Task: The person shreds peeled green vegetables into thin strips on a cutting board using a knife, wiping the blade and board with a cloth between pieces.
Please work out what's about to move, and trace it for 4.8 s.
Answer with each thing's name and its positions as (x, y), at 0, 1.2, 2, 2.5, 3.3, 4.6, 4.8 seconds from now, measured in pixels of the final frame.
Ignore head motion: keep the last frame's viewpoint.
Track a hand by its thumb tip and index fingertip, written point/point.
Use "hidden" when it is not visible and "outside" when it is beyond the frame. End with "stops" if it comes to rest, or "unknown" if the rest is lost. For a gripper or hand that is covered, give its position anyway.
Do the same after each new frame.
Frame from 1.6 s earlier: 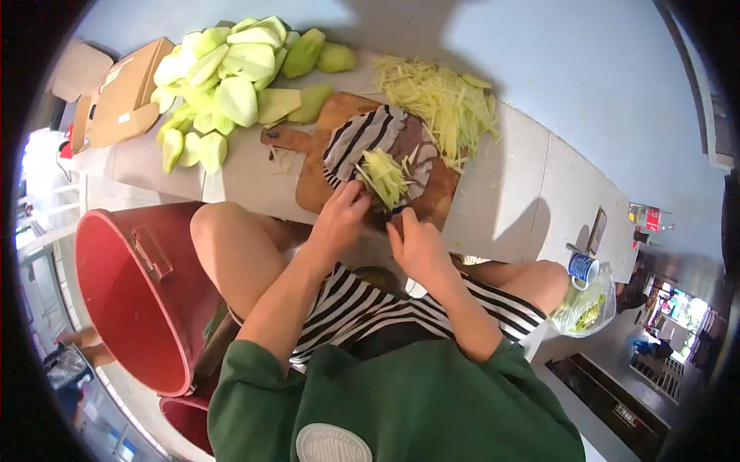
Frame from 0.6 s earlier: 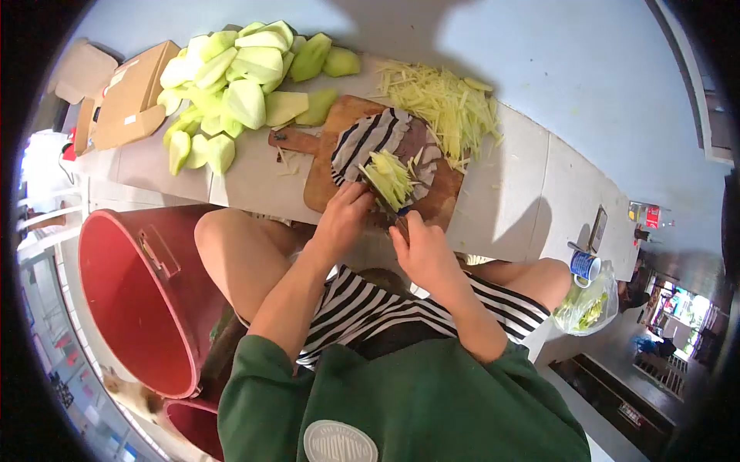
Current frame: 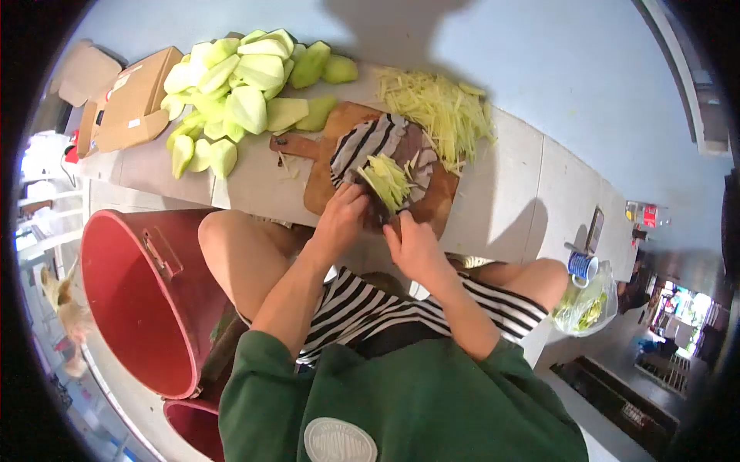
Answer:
cleaver knife: (377, 196) (471, 177) (436, 141) (501, 57) (492, 139) (404, 154) (425, 127)
striped cloth: (383, 148) (390, 137) (345, 140) (384, 172) stops
bunch of green vegetable strips: (387, 181) (429, 156) hidden hidden hidden hidden hidden
left hand: (361, 213)/(369, 204) (394, 142)/(394, 145) (327, 130)/(329, 130) (344, 177)/(341, 174) (437, 138)/(484, 124) (308, 124)/(302, 100) (310, 122)/(303, 99)
right hand: (387, 229)/(402, 227) (470, 212)/(469, 218) (450, 156)/(457, 162) (509, 100)/(519, 108) (479, 171)/(487, 148) (419, 181)/(427, 176) (429, 149)/(441, 146)

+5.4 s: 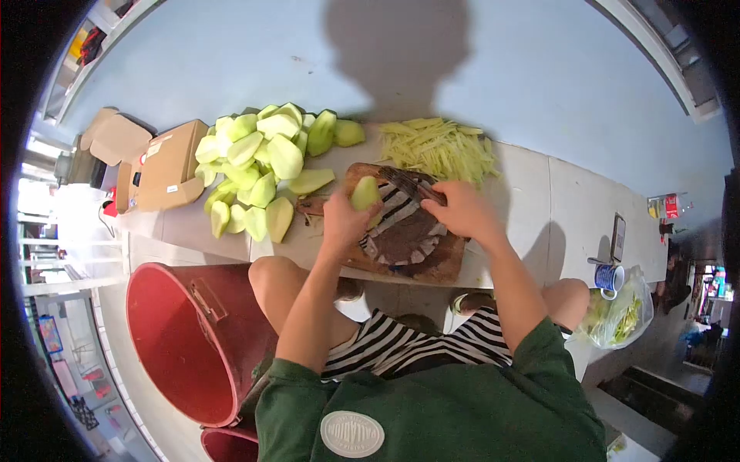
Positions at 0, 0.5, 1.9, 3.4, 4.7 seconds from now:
cleaver knife: (409, 186) (418, 231) (411, 235) (410, 236) (405, 228)
peeled green vegetable piece: (367, 196) (401, 222) (403, 214) (407, 212) (411, 212)
left hand: (382, 204)/(361, 191) (405, 235)/(386, 213) (404, 232)/(395, 220) (402, 238)/(391, 213) (402, 233)/(389, 216)
right hand: (426, 198)/(437, 191) (433, 251)/(445, 241) (436, 275)/(445, 261) (435, 273)/(444, 260) (424, 260)/(434, 253)

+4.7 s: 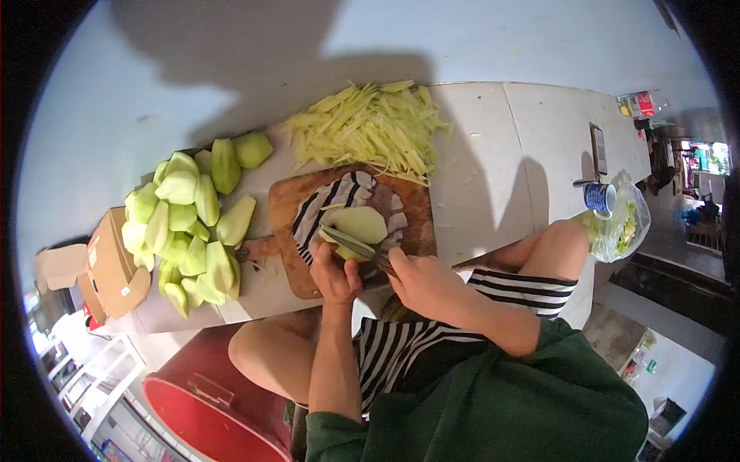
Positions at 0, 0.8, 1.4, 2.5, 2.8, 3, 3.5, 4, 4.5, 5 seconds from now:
cleaver knife: (356, 247) (357, 259) (353, 247) (377, 232) (361, 245) (367, 239) (431, 217) (455, 225) (452, 227) (436, 237)
peeled green vegetable piece: (354, 234) (348, 241) (351, 231) (353, 235) (354, 243) (357, 241) (363, 238) (381, 231) (368, 231) (366, 247)
left hand: (355, 257)/(333, 237) (357, 256)/(329, 235) (359, 250)/(332, 236) (352, 255)/(331, 242) (345, 259)/(329, 253) (359, 247)/(342, 236) (349, 247)/(333, 235) (398, 228)/(380, 205) (383, 235)/(365, 210) (377, 256)/(369, 225)
right hand: (391, 277)/(400, 265) (401, 297)/(410, 283) (387, 272)/(394, 259) (406, 272)/(417, 253) (384, 279)/(394, 260) (388, 275)/(398, 261) (445, 258)/(452, 247) (465, 256)/(469, 253) (463, 261)/(467, 257) (450, 271)/(458, 265)

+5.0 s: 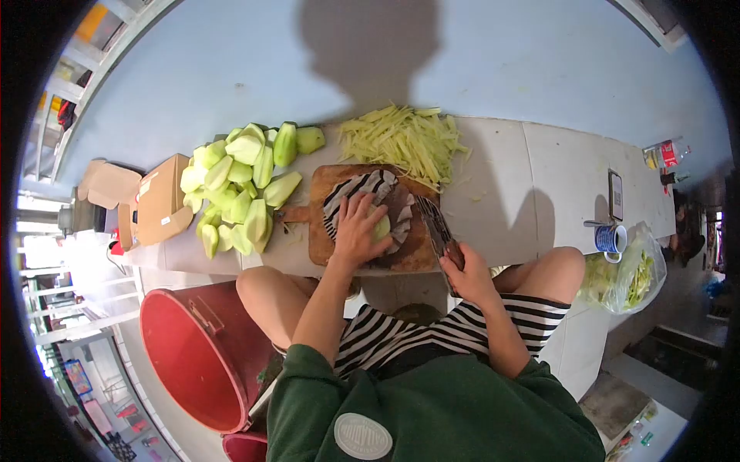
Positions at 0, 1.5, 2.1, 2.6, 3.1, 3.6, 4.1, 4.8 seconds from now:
cleaver knife: (436, 229) (371, 212) (372, 211) (369, 212) (363, 217) (363, 215) (363, 221) (369, 220)
peeled green vegetable piece: (378, 228) (360, 215) (362, 212) (365, 212) stops
left hand: (386, 238)/(385, 209) (372, 241)/(371, 231) (369, 238)/(369, 229) (368, 240)/(369, 231) (368, 245)/(368, 236) stops
right hand: (443, 259)/(452, 260) (397, 233)/(396, 224) (398, 232)/(396, 223) (394, 233)/(394, 225) (390, 237)/(390, 228) (387, 241)/(387, 230) stops

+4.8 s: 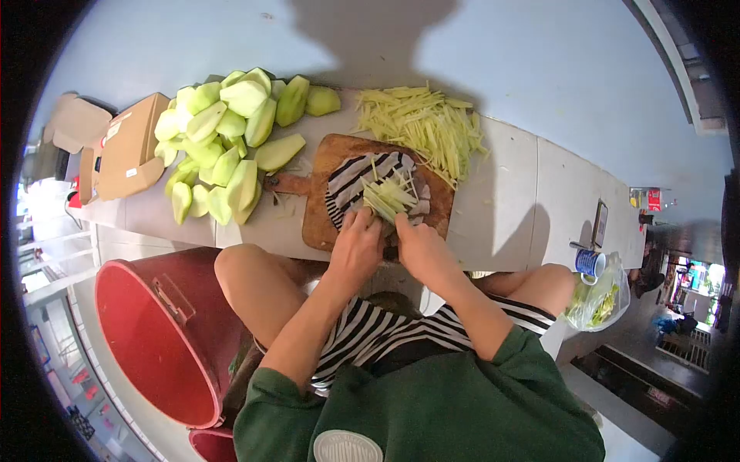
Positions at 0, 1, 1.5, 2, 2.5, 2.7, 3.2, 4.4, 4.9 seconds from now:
cleaver knife: (384, 208) (384, 207) (381, 217) (382, 217) (377, 220) (375, 223) (371, 226) (369, 226) (380, 223)
left hand: (378, 236)/(378, 226) (373, 239)/(376, 232) (372, 243)/(374, 237) (371, 244)/(374, 237) (369, 243)/(373, 234) (369, 242)/(373, 232) (369, 246)/(371, 236) (362, 243)/(365, 238) (357, 240)/(356, 231)
right hand: (405, 236)/(405, 228) (404, 242)/(404, 234) (404, 248)/(404, 237) (399, 252)/(402, 242) (401, 252)/(402, 241) (395, 251)/(397, 241) (395, 251)/(395, 242) (393, 253)/(396, 248) (395, 246)/(404, 236)

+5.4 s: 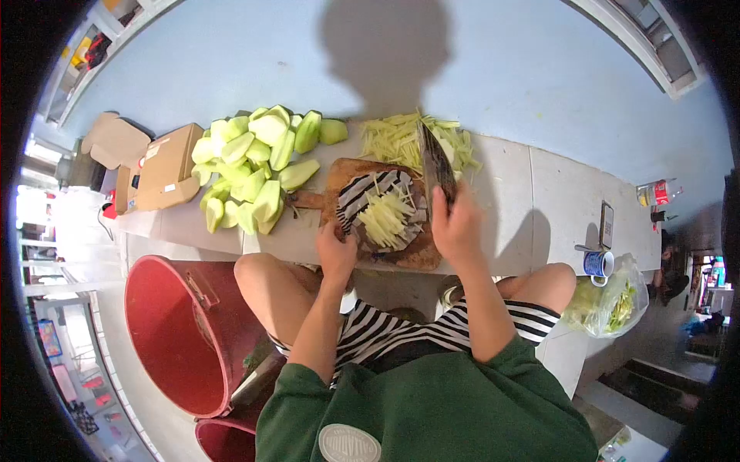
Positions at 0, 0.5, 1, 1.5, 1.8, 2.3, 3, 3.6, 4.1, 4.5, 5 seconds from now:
cleaver knife: (436, 164) (443, 178) (460, 200) (454, 201) (462, 200) (375, 239) (416, 121) (426, 150) (472, 174) (473, 193) (400, 247)
striped cloth: (379, 206) (381, 206) (381, 206) (387, 203) (383, 176) (333, 178) (377, 217) (390, 218) stops
peeled green vegetable piece: (385, 217) (385, 217) (385, 217) (390, 211) (427, 184) hidden hidden hidden hidden hidden hidden
left hand: (351, 234)/(342, 229) (336, 242)/(337, 234) (342, 208)/(335, 206) (365, 208)/(367, 205) (362, 162)/(366, 159) (300, 174)/(302, 169) (334, 220)/(333, 219) (377, 212)/(375, 186) (409, 165)/(440, 140) (323, 163)/(322, 148) (297, 175)/(293, 170)
right hand: (431, 189)/(440, 185) (450, 197)/(458, 191) (469, 224)/(476, 217) (464, 230)/(466, 213) (469, 224)/(471, 210) (394, 253)/(393, 239) (435, 135)/(437, 123) (445, 174)/(442, 159) (472, 195)/(466, 177) (481, 219)/(484, 202) (419, 264)/(417, 238)

